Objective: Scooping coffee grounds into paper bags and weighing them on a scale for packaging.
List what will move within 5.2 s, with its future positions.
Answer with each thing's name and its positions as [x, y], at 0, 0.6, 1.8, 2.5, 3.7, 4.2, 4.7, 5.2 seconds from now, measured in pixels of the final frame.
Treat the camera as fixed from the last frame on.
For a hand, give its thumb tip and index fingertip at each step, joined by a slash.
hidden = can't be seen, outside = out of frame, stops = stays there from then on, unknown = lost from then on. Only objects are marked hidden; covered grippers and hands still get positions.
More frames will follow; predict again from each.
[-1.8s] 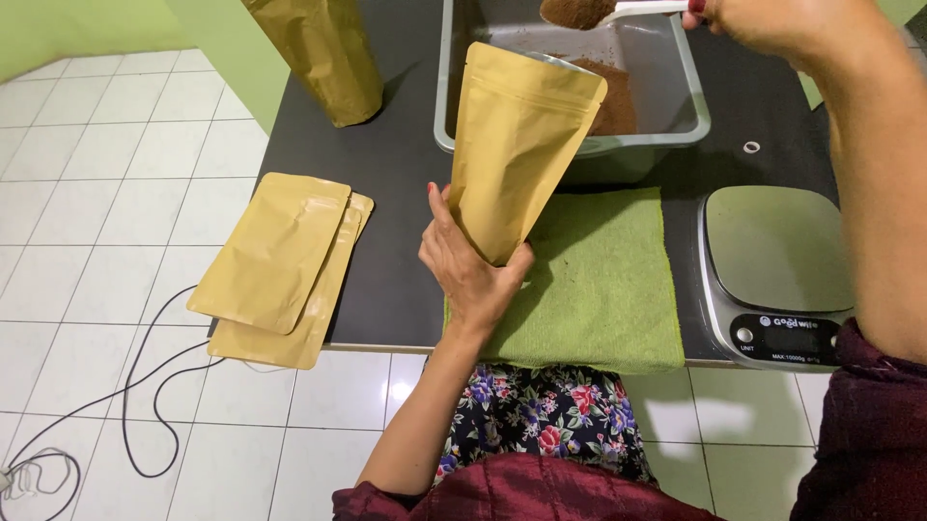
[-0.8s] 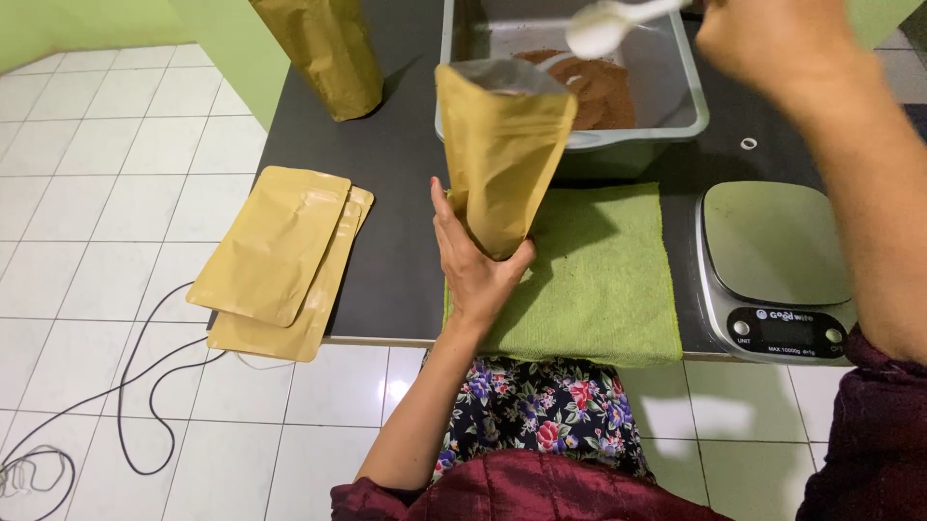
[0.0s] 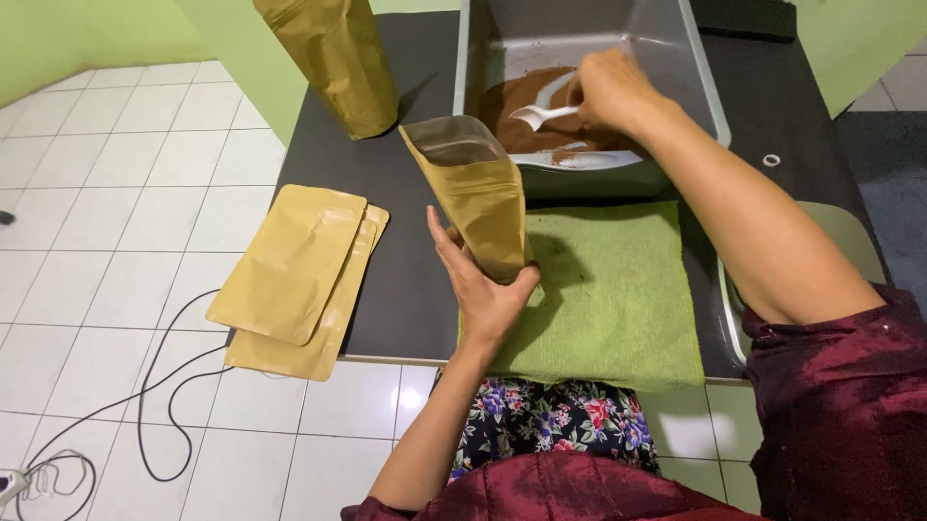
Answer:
open kraft paper pouch: [478, 198] [486, 191] [449, 202] [464, 195] [539, 168] [540, 166] [529, 165] [544, 269]
white plastic spoon: [549, 113] [563, 132] [551, 71] [531, 110] hidden [621, 95] [640, 57] [607, 142]
left hand: [526, 266]/[426, 210] [530, 266]/[435, 205] [511, 258]/[411, 217] [520, 256]/[423, 209] [536, 253]/[446, 204] [535, 253]/[450, 203] [531, 254]/[447, 204] [538, 283]/[477, 223]
right hand: [576, 124]/[570, 108] [595, 126]/[591, 152] [597, 70]/[580, 68] [571, 116]/[553, 102] unknown

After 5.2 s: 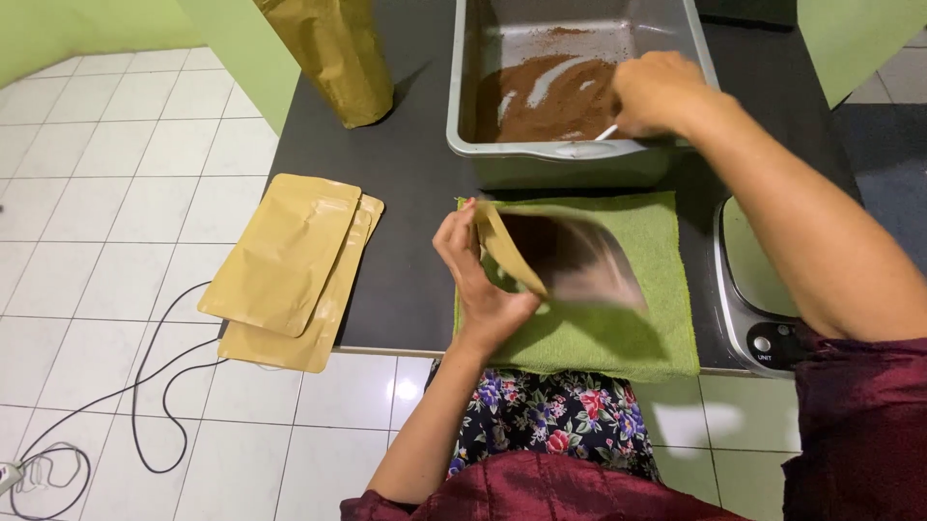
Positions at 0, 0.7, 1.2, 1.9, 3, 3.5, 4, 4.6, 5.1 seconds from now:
open kraft paper pouch: [543, 260] [522, 249] [514, 162] [536, 165] [543, 161] [506, 161] [473, 168] [484, 168] [506, 171]
white plastic spoon: [607, 132] [553, 132] [606, 60] [651, 27] [615, 88] [617, 35] [546, 128] [591, 90] [689, 99]
left hand: [536, 275]/[476, 213] [544, 279]/[453, 215] [528, 250]/[450, 198] [531, 252]/[463, 197] [537, 250]/[469, 193] [528, 248]/[452, 199] [522, 243]/[446, 201] [526, 245]/[451, 199] [537, 253]/[461, 200]
right hand: [622, 123]/[614, 113] [595, 117]/[572, 128] [661, 52]/[645, 57] [728, 28]/[721, 30] [678, 69]/[652, 77] [687, 26]/[676, 30] [596, 121]/[570, 126] [660, 92]/[627, 93] [763, 113]/[725, 103]

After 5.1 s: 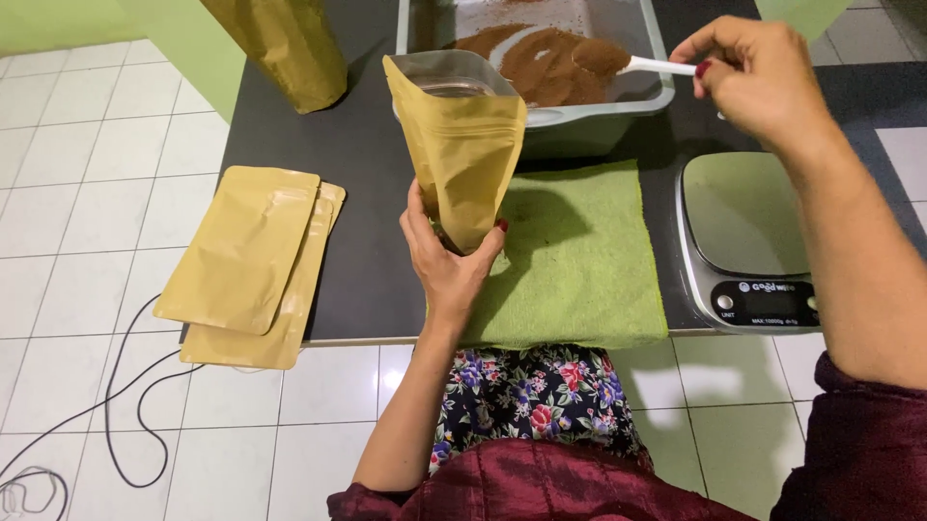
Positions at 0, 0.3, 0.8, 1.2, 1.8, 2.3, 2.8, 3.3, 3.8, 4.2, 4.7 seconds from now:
open kraft paper pouch: [461, 148] [486, 152] [496, 149] [498, 144] [483, 143] [410, 159] [416, 156] [447, 148] [462, 147] [476, 146] [484, 147]
white plastic spoon: [639, 64] [640, 83] [646, 70] outside [566, 12] [516, 19] [476, 77] [528, 103] [572, 47] [630, 72] [635, 77]
left hand: [498, 230]/[417, 181] [510, 237]/[429, 178] [509, 238]/[431, 179] [508, 233]/[431, 179] [501, 232]/[424, 179] [471, 220]/[385, 191] [473, 218]/[389, 187] [487, 222]/[405, 183] [493, 226]/[412, 180] [498, 229]/[418, 180] [499, 232]/[422, 179]
right hand: [710, 74]/[673, 66] [712, 97]/[675, 90] [716, 80]/[684, 75] [726, 6]/[705, 4] [700, 9]/[648, 10] [555, 43]/[557, 37] [526, 72]/[497, 61] [577, 85]/[528, 104] [655, 49]/[616, 46] [715, 84]/[670, 75] [720, 90]/[675, 81]

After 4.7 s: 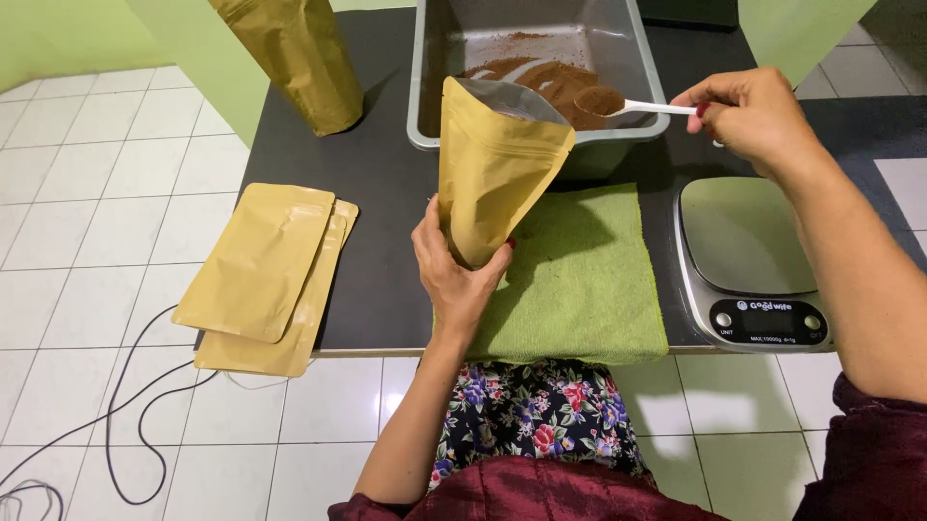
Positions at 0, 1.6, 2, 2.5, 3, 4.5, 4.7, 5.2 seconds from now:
open kraft paper pouch: [492, 168] [487, 164] [434, 170] [431, 170] [438, 169] [485, 166] [482, 167] [438, 165]
white plastic spoon: [634, 106] [590, 28] [584, 122] [508, 120] [530, 140] [550, 86] [555, 68] [591, 100]
left hand: [505, 248]/[434, 197] [503, 245]/[427, 197] [478, 234]/[395, 206] [476, 233]/[394, 207] [480, 235]/[398, 207] [499, 241]/[426, 197] [497, 242]/[424, 198] [478, 233]/[401, 205]
right hand: [715, 119]/[672, 110] [694, 40]/[641, 22] [599, 123]/[591, 111] [539, 116]/[513, 113] [571, 127]/[529, 138] [668, 75]/[610, 62] [699, 82]/[644, 62] [607, 150]/[623, 125]

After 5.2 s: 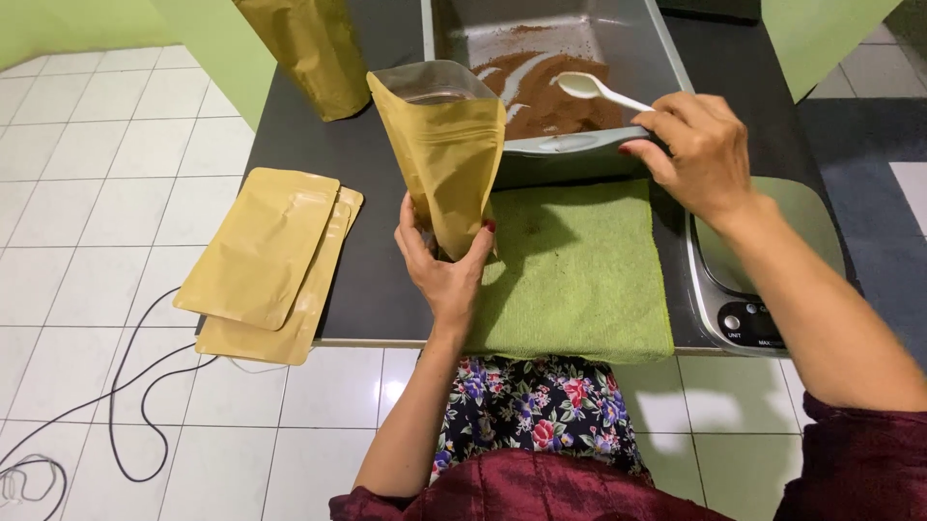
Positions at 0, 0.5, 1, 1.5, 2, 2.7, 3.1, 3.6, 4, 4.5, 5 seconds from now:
white plastic spoon: [607, 93] [601, 99] [591, 54] [563, 76] [550, 71] [570, 48] [583, 82] [618, 123] [538, 99] [524, 99] [513, 129]
right hand: [620, 145]/[639, 119] [611, 134]/[625, 120] [641, 51]/[633, 53] [619, 84]/[592, 69] [593, 83]/[585, 70] [629, 42]/[617, 41] [649, 58]/[641, 53] [648, 74]/[635, 85] [597, 81]/[600, 67] [585, 84]/[570, 89] [549, 112]/[534, 120]

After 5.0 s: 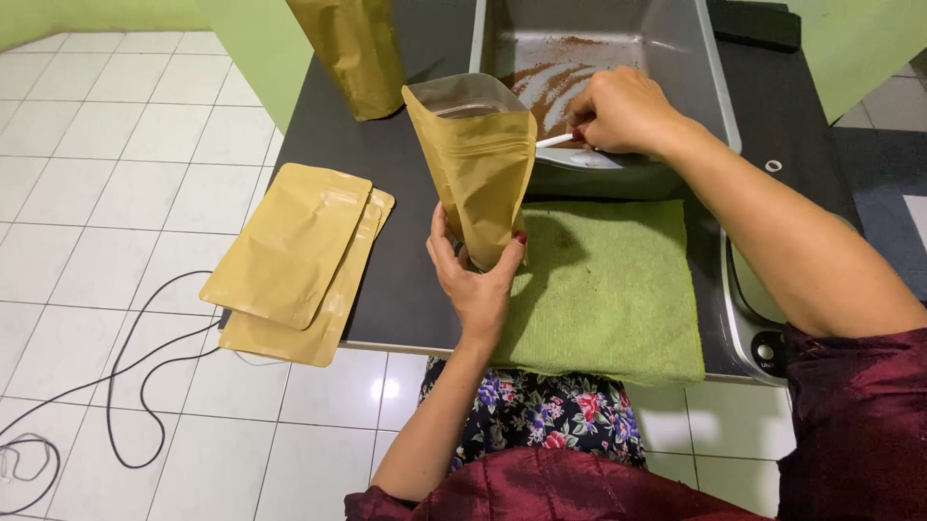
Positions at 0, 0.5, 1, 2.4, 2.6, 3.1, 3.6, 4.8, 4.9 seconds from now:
open kraft paper pouch: [477, 168] [476, 168] [514, 167] [551, 174] [550, 172] [549, 172] [542, 173] [509, 301] [531, 305]
white plastic spoon: [550, 142] [552, 133] [615, 84] [715, 134] [725, 105] [648, 84] [677, 53] [539, 145] [544, 148]
left hand: [518, 237]/[439, 204] [519, 237]/[440, 205] [528, 243]/[451, 200] [542, 253]/[481, 201] [542, 252]/[481, 199] [543, 251]/[480, 200] [541, 252]/[472, 199] [463, 263]/[448, 235] [465, 259]/[448, 231]
right hand: [590, 128]/[573, 135] [601, 128]/[588, 138] [680, 94]/[670, 106] [780, 152]/[768, 158] [797, 129]/[782, 132] [737, 91]/[731, 104] [780, 57]/[759, 57] [581, 132]/[567, 134] [580, 135]/[568, 142]

